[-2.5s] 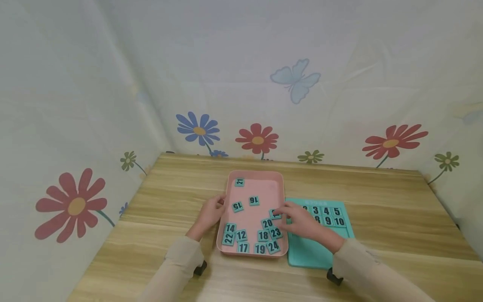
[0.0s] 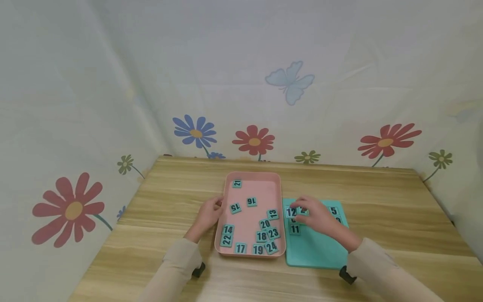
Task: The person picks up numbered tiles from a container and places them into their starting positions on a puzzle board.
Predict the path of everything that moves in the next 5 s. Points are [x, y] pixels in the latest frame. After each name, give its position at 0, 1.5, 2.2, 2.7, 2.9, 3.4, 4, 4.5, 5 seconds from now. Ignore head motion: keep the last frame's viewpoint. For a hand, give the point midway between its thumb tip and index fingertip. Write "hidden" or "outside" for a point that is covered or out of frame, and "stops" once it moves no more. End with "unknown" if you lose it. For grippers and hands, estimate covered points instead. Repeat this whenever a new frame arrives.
teal number 12 tile: [291, 212] [304, 229] stops
teal number 13 tile: [273, 215] [273, 215] [273, 215] [273, 213] [273, 213] [269, 215] [266, 215] [269, 208] [291, 208]
right hand: [285, 211] [299, 227] [280, 210] [266, 213] [266, 215] [264, 214] [261, 214] [263, 208] [283, 208]

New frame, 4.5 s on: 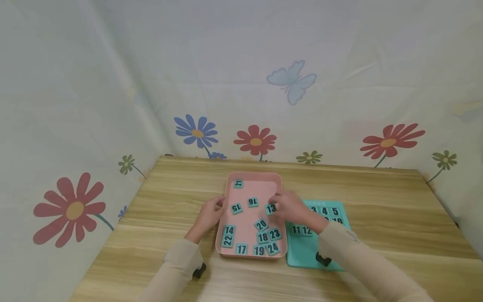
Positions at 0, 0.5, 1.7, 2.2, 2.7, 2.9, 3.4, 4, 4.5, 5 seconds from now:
teal number 13 tile: [271, 209] [292, 209] [318, 230] stops
teal number 14 tile: [229, 230] [229, 230] [229, 230] [229, 230] [229, 230] [229, 230] [229, 230] [230, 229] [237, 229] [246, 226]
right hand: [264, 208] [285, 208] [311, 229] [307, 225] [280, 213] [266, 216] [238, 228] [228, 231] [233, 229] [240, 224]

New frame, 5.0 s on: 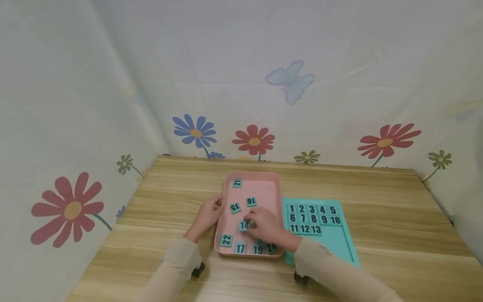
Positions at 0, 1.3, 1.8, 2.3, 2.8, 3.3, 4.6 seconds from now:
teal number 14 tile: [244, 226] [315, 216] [327, 226] stops
right hand: [239, 223] [309, 213] [321, 224] [320, 227] [316, 225] [297, 219] [249, 233]

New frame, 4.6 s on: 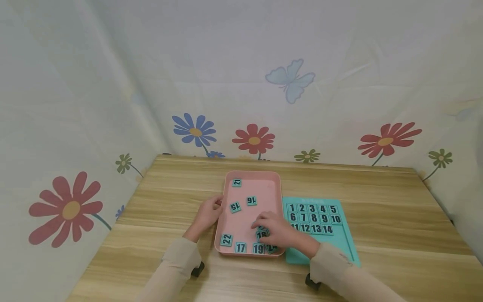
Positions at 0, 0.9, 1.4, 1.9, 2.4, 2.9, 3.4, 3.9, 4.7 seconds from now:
teal number 15 tile: [235, 206] [235, 206] [235, 206] [235, 206] [234, 207] [233, 205] [234, 208] [238, 217] [246, 219]
right hand: [250, 232] [244, 234] [244, 235] [234, 216] [230, 211] [231, 212] [231, 215] [233, 216] [240, 217]

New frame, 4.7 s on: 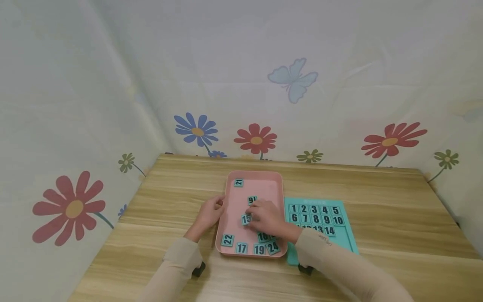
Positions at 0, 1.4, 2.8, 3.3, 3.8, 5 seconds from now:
teal number 15 tile: [247, 220] [339, 226] [341, 231] stops
right hand: [241, 217] [332, 224] [304, 208] [272, 201] [250, 201] [245, 200]

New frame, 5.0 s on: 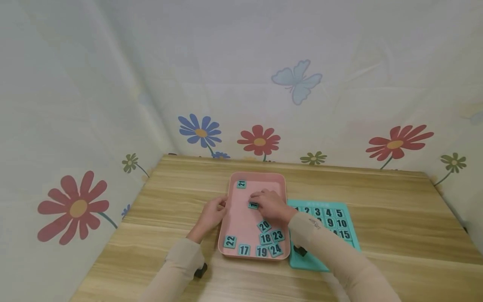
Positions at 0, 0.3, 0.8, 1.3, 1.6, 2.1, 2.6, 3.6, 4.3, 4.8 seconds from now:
teal number 16 tile: [254, 205] [254, 208] [255, 211] [266, 207] [283, 208] [302, 225] [301, 241] stops
right hand: [248, 202] [249, 204] [251, 208] [263, 206] [278, 208] [297, 225] [296, 239] [289, 225] [261, 228] [242, 244]

